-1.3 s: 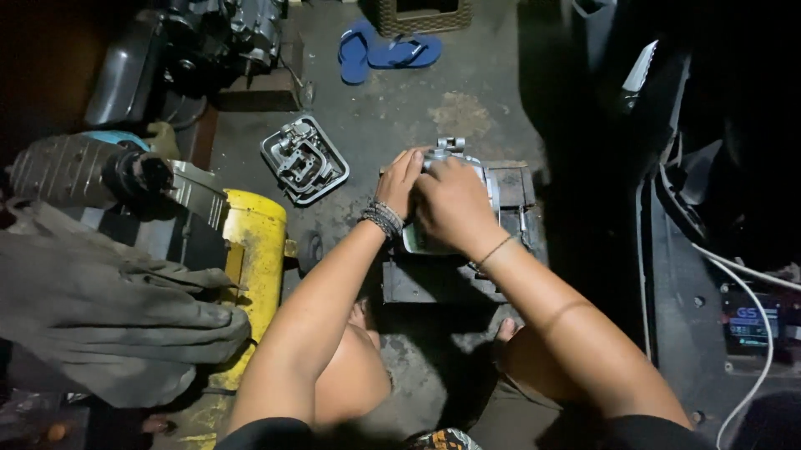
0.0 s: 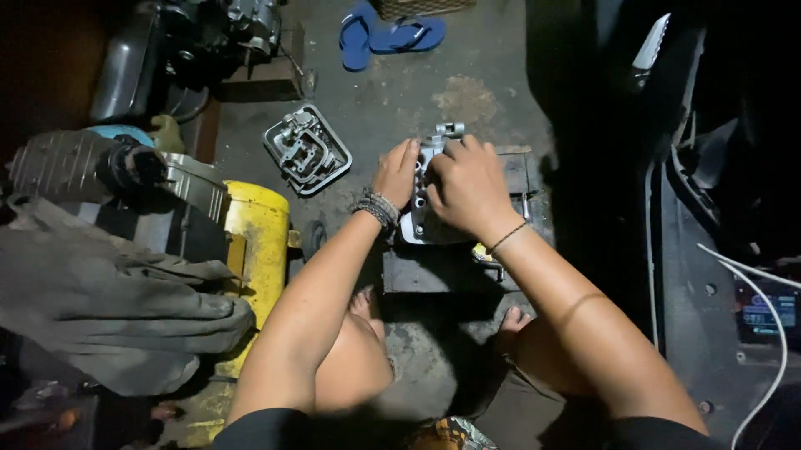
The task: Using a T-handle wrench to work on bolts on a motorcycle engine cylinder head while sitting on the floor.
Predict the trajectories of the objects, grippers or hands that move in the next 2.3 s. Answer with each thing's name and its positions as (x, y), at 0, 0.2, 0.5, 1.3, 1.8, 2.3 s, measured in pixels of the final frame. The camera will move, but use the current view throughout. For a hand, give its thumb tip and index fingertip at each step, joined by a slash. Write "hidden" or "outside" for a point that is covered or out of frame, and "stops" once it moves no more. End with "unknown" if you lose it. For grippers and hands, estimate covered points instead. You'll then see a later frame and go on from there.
small grey cleaning rag: (432, 175) (465, 164) (424, 175) (480, 166) (432, 171) (547, 181)
left hand: (415, 141)/(418, 138) (413, 139)/(415, 138) (413, 138)/(415, 136) (418, 141)/(414, 141) (415, 141)/(407, 142) (417, 143)/(400, 144)
right hand: (437, 187)/(441, 170) (462, 180)/(468, 167) (430, 186)/(434, 168) (470, 184)/(474, 169) (437, 183)/(439, 167) (550, 167)/(555, 151)

